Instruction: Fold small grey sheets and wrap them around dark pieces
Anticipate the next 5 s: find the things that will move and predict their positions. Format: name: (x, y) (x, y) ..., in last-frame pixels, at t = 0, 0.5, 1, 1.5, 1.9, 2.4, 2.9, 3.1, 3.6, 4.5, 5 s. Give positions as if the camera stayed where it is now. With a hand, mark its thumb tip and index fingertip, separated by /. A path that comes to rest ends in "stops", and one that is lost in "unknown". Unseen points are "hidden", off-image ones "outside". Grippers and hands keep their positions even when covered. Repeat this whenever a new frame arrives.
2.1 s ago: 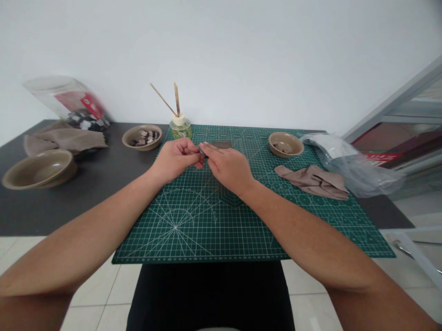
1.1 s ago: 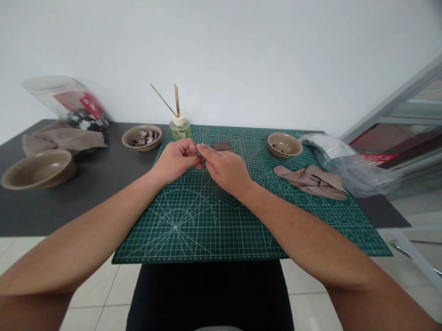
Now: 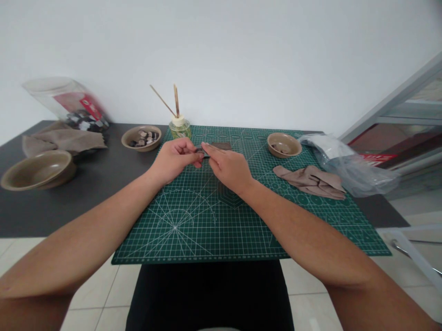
small grey sandpaper sheet: (204, 153) (203, 153) (202, 154) (203, 156) (204, 154) (202, 155) (203, 154) (203, 154) (204, 154) (215, 152) (214, 153)
right hand: (211, 158)/(199, 144) (210, 158)/(199, 145) (209, 159)/(197, 146) (208, 159)/(197, 147) (210, 158)/(198, 145) (208, 159)/(197, 147) (208, 159)/(197, 147) (209, 158)/(199, 146) (209, 158)/(199, 147) (213, 152)/(207, 149) (209, 152)/(208, 151)

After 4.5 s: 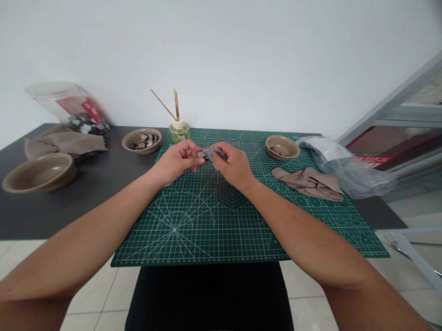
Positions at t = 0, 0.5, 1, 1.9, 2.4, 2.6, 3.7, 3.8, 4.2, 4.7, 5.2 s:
right hand: (212, 154)/(207, 152) (209, 154)/(208, 153) (202, 159)/(206, 157) (200, 158)/(207, 158) (202, 158)/(209, 159) (202, 158)/(208, 159) (202, 158)/(208, 161) (202, 158)/(209, 161) (202, 159)/(207, 159) stops

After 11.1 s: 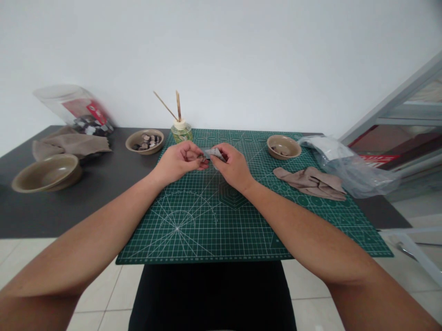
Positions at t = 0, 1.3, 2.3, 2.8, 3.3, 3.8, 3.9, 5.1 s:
small grey sandpaper sheet: (213, 154) (204, 153) stops
right hand: (211, 157)/(211, 157) (210, 159)/(199, 148) (209, 161)/(197, 148) (210, 161)/(198, 147) (211, 160)/(200, 146) stops

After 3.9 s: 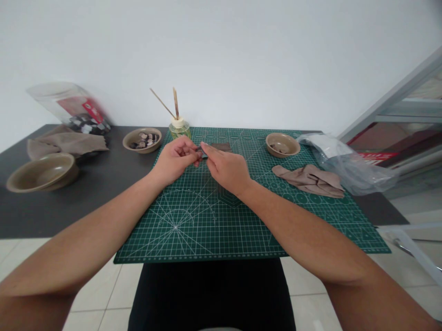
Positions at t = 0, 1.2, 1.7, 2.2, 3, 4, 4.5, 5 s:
small grey sandpaper sheet: (203, 153) (203, 153) (202, 152) (202, 152) (204, 175) (205, 182) stops
small dark piece: (199, 154) (199, 153) (198, 152) (198, 152) (198, 152) (199, 171) stops
left hand: (204, 156)/(194, 152) (207, 157)/(195, 154) (206, 156)/(194, 155) (204, 155)/(193, 154) (202, 156)/(196, 148) (200, 177)/(201, 171) (204, 183)/(202, 173) (205, 186)/(201, 175)
right hand: (210, 158)/(199, 143) (209, 157)/(199, 143) (209, 158)/(200, 143) (208, 158)/(200, 144) (203, 171)/(202, 160) (207, 178)/(203, 174) (205, 180)/(205, 177) (204, 179)/(205, 180)

